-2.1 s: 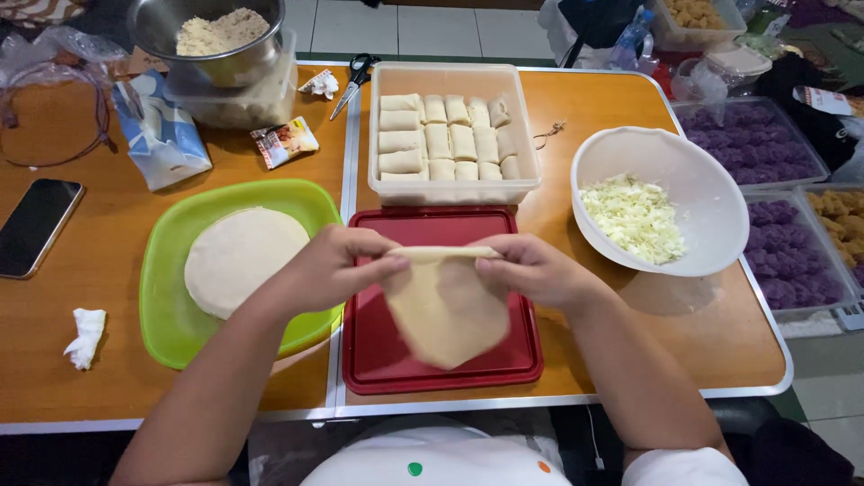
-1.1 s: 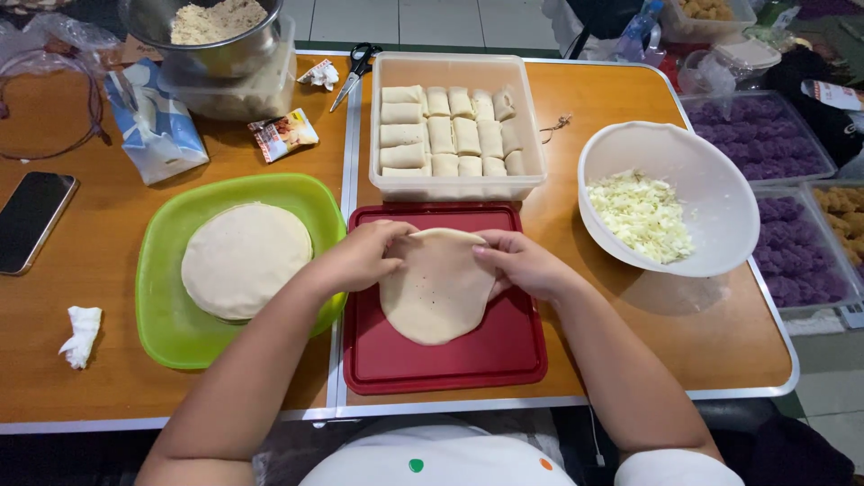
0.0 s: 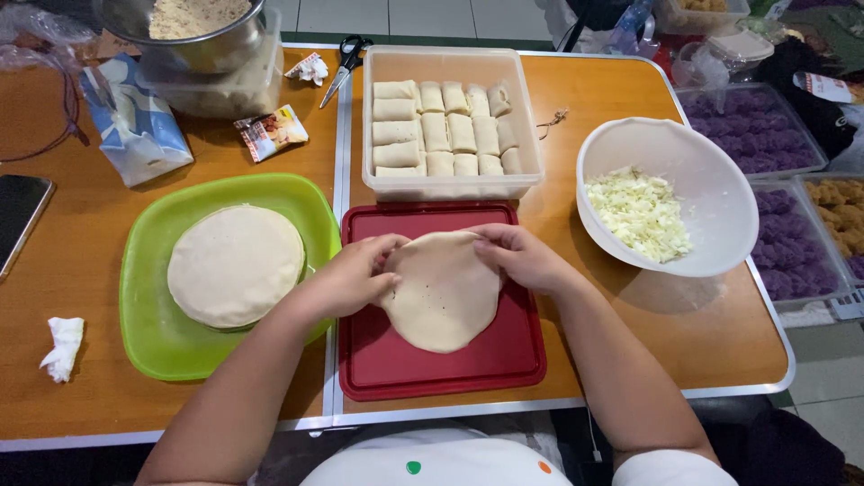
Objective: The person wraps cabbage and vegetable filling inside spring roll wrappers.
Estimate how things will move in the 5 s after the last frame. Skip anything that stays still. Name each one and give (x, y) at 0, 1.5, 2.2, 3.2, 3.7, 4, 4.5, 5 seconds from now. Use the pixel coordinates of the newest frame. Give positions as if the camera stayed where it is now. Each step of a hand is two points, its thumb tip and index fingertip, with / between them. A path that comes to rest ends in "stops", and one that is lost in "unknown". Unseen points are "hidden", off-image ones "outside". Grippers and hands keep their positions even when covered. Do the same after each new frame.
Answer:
round spring roll wrapper: (441, 290) (444, 288) (440, 288) (435, 268) stops
left hand: (401, 281)/(412, 253) (424, 261)/(417, 219) (429, 240)/(429, 231) (465, 361)/(451, 320) (466, 336)/(458, 331) (464, 325)/(456, 321) (454, 322)/(450, 321) (458, 320)/(455, 309)
right hand: (475, 247)/(458, 243) (457, 246)/(450, 234) (464, 247)/(456, 235) (486, 328)/(484, 315) (484, 338)/(485, 313) (482, 320)/(484, 309) (480, 305)/(478, 305) (478, 299)/(472, 297)

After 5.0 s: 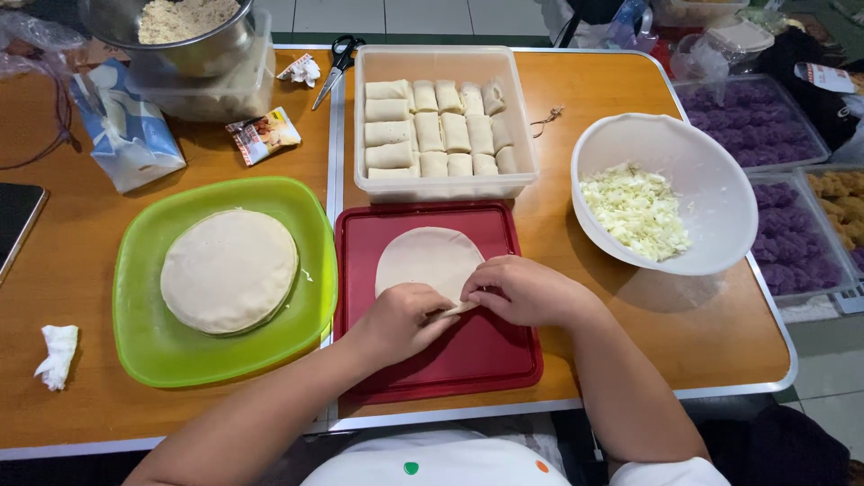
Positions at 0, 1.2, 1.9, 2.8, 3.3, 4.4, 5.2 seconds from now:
round spring roll wrapper: (429, 270) (437, 288) (435, 289) (441, 300) (434, 285) (434, 288) (445, 291)
left hand: (454, 322)/(451, 311) (402, 268)/(384, 237) (407, 259)/(402, 248) (402, 272)/(409, 258) (407, 243)/(412, 226) (398, 242)/(395, 224) (431, 309)/(433, 253)
right hand: (474, 300)/(468, 298) (478, 263)/(477, 250) (451, 251)/(455, 241) (494, 276)/(489, 265) (476, 243)/(471, 236) (471, 244)/(471, 224) (465, 236)/(468, 213)

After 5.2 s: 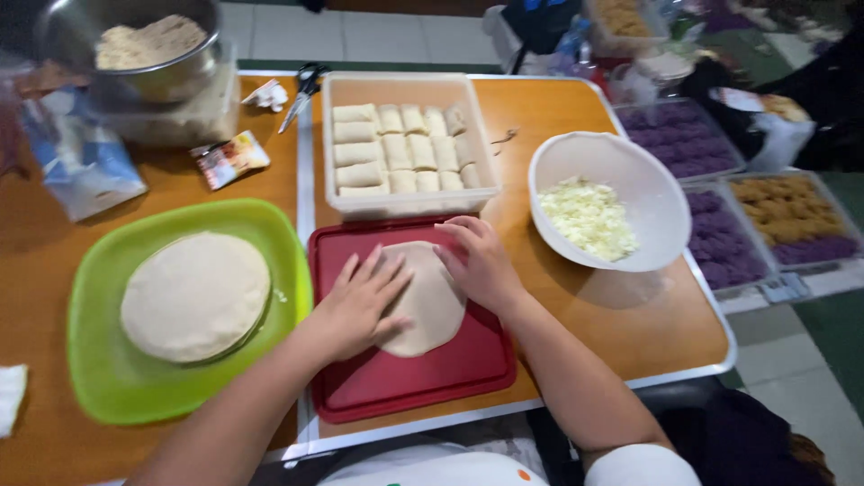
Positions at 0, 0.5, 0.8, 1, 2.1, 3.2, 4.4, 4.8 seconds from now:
portion of shredded cabbage: hidden hidden hidden hidden hidden (613, 213) (412, 309) (416, 322)
left hand: (409, 324)/(409, 269) (405, 314)/(408, 271) (401, 312)/(406, 279) (401, 313)/(408, 280) (398, 311)/(403, 286) (396, 312)/(402, 288) (408, 329)/(404, 304) (408, 333)/(408, 316)
right hand: (439, 251)/(441, 229) (631, 218)/(623, 206) (608, 219)/(610, 212) (604, 220)/(605, 212) (604, 194)/(610, 179) (613, 224)/(612, 213) (416, 318)/(413, 307) (424, 332)/(415, 316)

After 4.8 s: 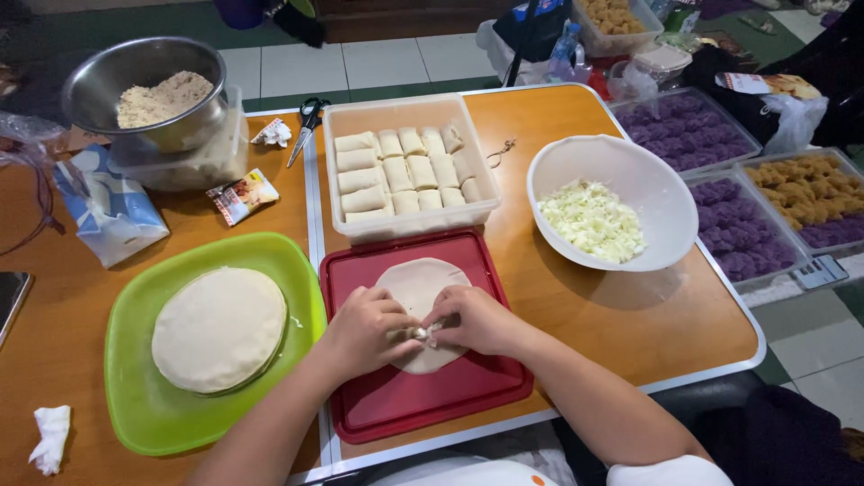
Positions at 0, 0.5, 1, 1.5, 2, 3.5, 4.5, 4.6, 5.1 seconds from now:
left hand: (418, 346)/(417, 329) (419, 347)/(419, 330) (418, 352)/(410, 331) (428, 354)/(439, 334) (428, 354)/(436, 332) (413, 332)/(420, 312) (415, 341)/(411, 325) (417, 339)/(412, 322) (416, 341)/(416, 327)
right hand: (435, 343)/(425, 328) (443, 332)/(437, 328) (445, 328)/(437, 326) (514, 251)/(509, 237) (604, 245)/(599, 220) (548, 230)/(541, 218) (429, 333)/(424, 320) (429, 333)/(422, 318) (444, 323)/(436, 313)

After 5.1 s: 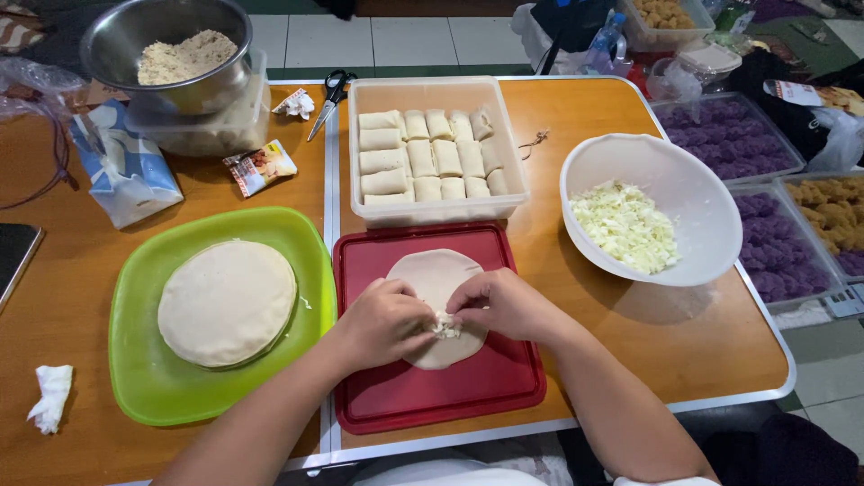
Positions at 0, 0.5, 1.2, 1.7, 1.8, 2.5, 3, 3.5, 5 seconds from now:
left hand: (429, 339)/(431, 324) (435, 342)/(431, 330) (435, 344)/(432, 324) (448, 347)/(440, 309) (448, 341)/(444, 307) (437, 341)/(443, 307) (428, 341)/(436, 312) (433, 346)/(437, 315) (413, 340)/(444, 305)
right hand: (459, 323)/(452, 312) (451, 341)/(444, 318) (456, 329)/(448, 318) (477, 298)/(470, 287) (524, 261)/(519, 251) (589, 223)/(592, 213) (451, 346)/(442, 307) (453, 346)/(447, 314) (456, 331)/(452, 326)

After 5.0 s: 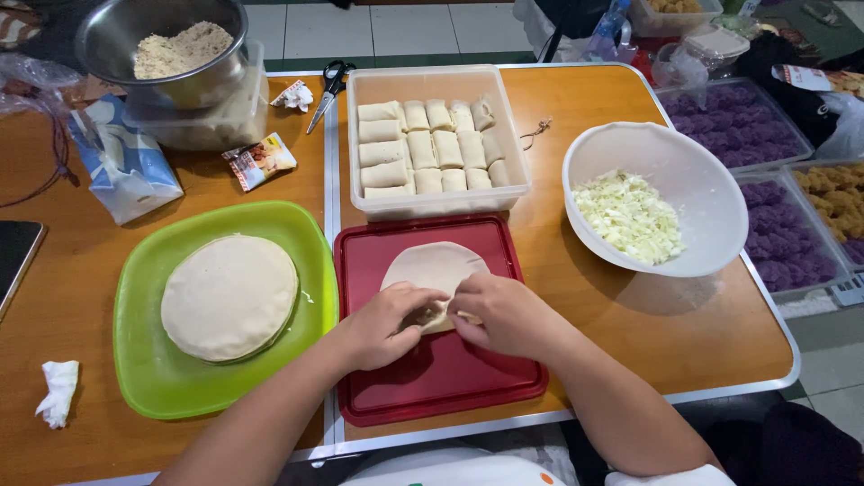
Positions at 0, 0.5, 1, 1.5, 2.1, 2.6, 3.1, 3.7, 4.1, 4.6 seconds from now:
left hand: (413, 332)/(443, 296) (432, 308)/(439, 276) (431, 304)/(435, 293) (431, 309)/(435, 293) (407, 310)/(430, 293) (409, 325)/(417, 306) (465, 355)/(442, 291) (476, 363)/(447, 292) (475, 361)/(452, 294) (470, 347)/(450, 295)
right hand: (456, 322)/(452, 317) (448, 299)/(450, 293) (448, 296)/(449, 290) (458, 295)/(455, 290) (462, 303)/(457, 298) (470, 303)/(461, 299) (496, 323)/(463, 298) (502, 341)/(486, 301) (499, 306)/(506, 297) (488, 301)/(495, 293)

